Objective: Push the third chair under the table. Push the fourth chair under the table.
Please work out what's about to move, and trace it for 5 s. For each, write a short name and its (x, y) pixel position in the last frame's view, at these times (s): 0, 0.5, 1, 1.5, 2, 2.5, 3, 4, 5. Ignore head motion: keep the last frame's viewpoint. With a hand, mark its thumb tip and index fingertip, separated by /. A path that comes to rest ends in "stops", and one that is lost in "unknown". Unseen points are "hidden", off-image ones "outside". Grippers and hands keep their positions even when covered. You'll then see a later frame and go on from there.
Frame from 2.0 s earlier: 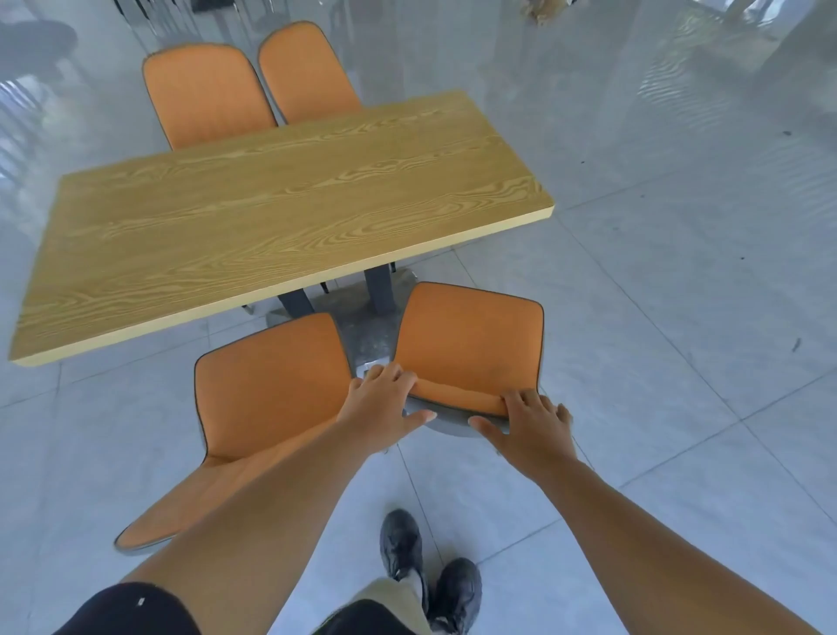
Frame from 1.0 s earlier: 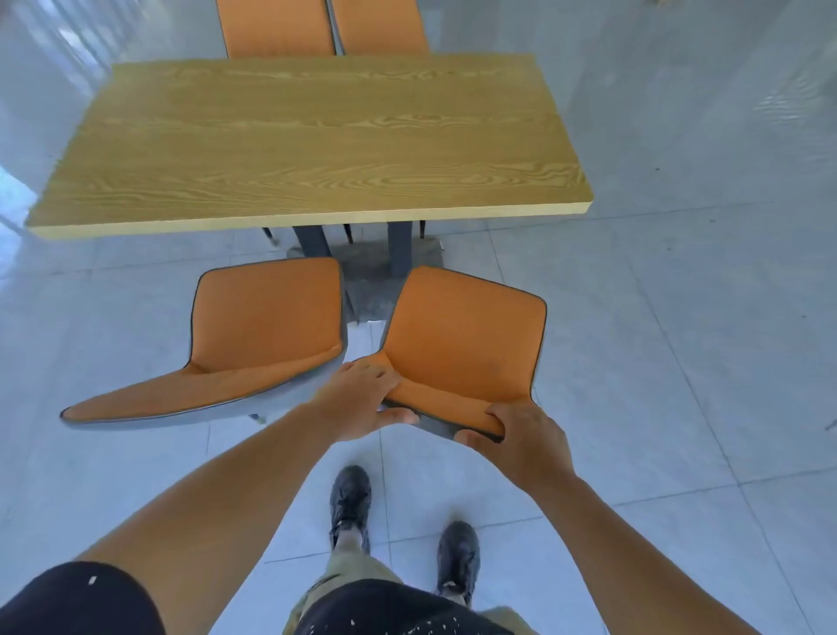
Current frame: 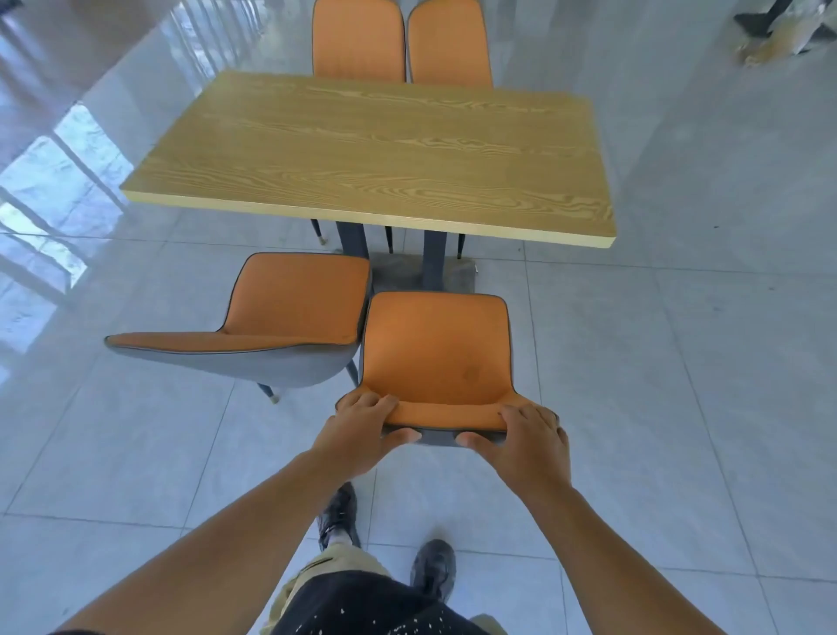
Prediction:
orange chair with grey back: (438, 367) (433, 343) (433, 322) (432, 312) (428, 311) (454, 287) stops
left hand: (416, 432)/(396, 408) (403, 393)/(385, 375) (407, 361)/(390, 350) (407, 346)/(391, 341) (410, 350)/(395, 343) (512, 334)/(492, 320) (684, 258)/(661, 240) (644, 89)/(628, 84) (548, 15)/(531, 21)
right hand: (459, 434)/(495, 423) (445, 400)/(484, 394) (445, 365)/(482, 366) (445, 350)/(483, 352) (446, 351)/(481, 348) (569, 340)/(586, 330) (765, 264)/(777, 253) (693, 81)/(691, 76) outside

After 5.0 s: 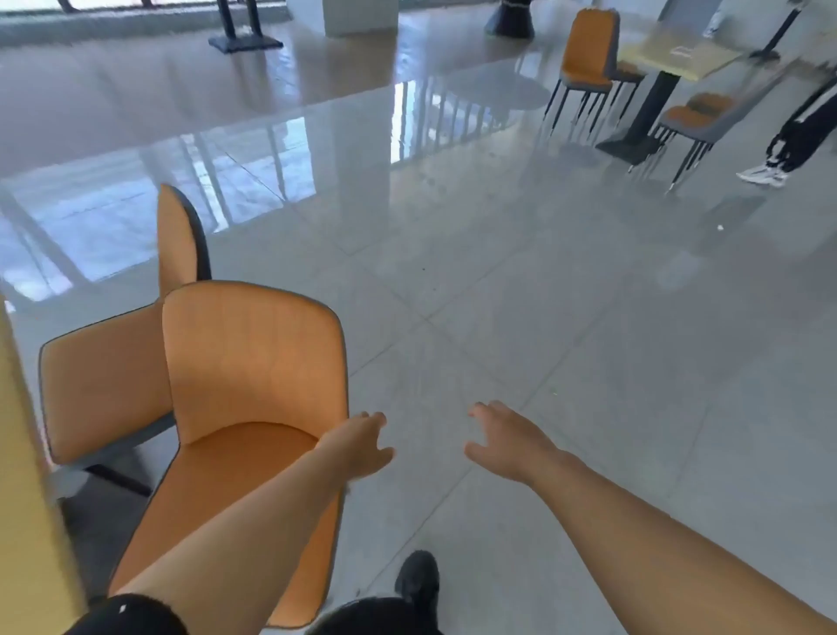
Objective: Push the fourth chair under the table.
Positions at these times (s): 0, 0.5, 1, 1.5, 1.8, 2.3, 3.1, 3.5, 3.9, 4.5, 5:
orange chair with grey back: (124, 360) (124, 360) (124, 360) (124, 360) (124, 360) (155, 350) (166, 352) (167, 353) (149, 361) (148, 360) (147, 354)
left hand: (394, 447)/(380, 420) (407, 308)/(388, 298) (336, 255)/(307, 260) (261, 257)/(247, 267) (221, 239)/(203, 256) (200, 216)/(188, 246) (207, 205)/(200, 247) (204, 202)/(200, 251) (182, 207)/(182, 256) (182, 205)/(184, 251) (202, 220)/(181, 245)
right hand: (464, 443)/(472, 410) (452, 298)/(448, 284) (362, 242)/(346, 235) (257, 241)/(230, 241) (207, 207)/(181, 208) (192, 200)/(171, 208) (196, 207)/(178, 210) (193, 208)/(175, 219) (173, 214)/(157, 223) (174, 210)/(158, 218) (187, 207)/(159, 221)

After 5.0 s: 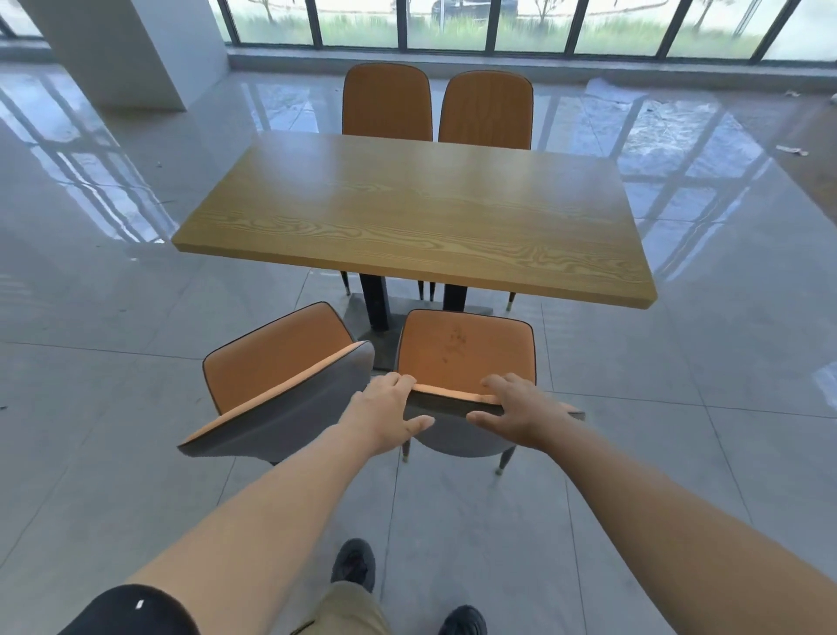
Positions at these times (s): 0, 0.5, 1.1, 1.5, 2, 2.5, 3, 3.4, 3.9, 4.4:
orange chair with grey back: (285, 385) (277, 385) (280, 387) (281, 388) (293, 396) (296, 397) (302, 377) (306, 361) stops
left hand: (432, 417)/(414, 381) (282, 415)/(274, 386) (271, 411)/(248, 406) (252, 417)/(238, 415) (194, 453)/(203, 434) (194, 444)/(194, 425) (199, 407)/(202, 391) (202, 379)/(209, 367) (210, 383)/(211, 371) (208, 383)/(209, 375)
right hand: (466, 413)/(478, 384) (318, 419)/(330, 384) (290, 405)/(305, 371) (279, 412)/(306, 387) (225, 455)/(276, 442) (222, 446)/(269, 438) (227, 413)/(269, 402) (231, 386)/(271, 380) (233, 390)/(278, 382) (236, 391)/(272, 378)

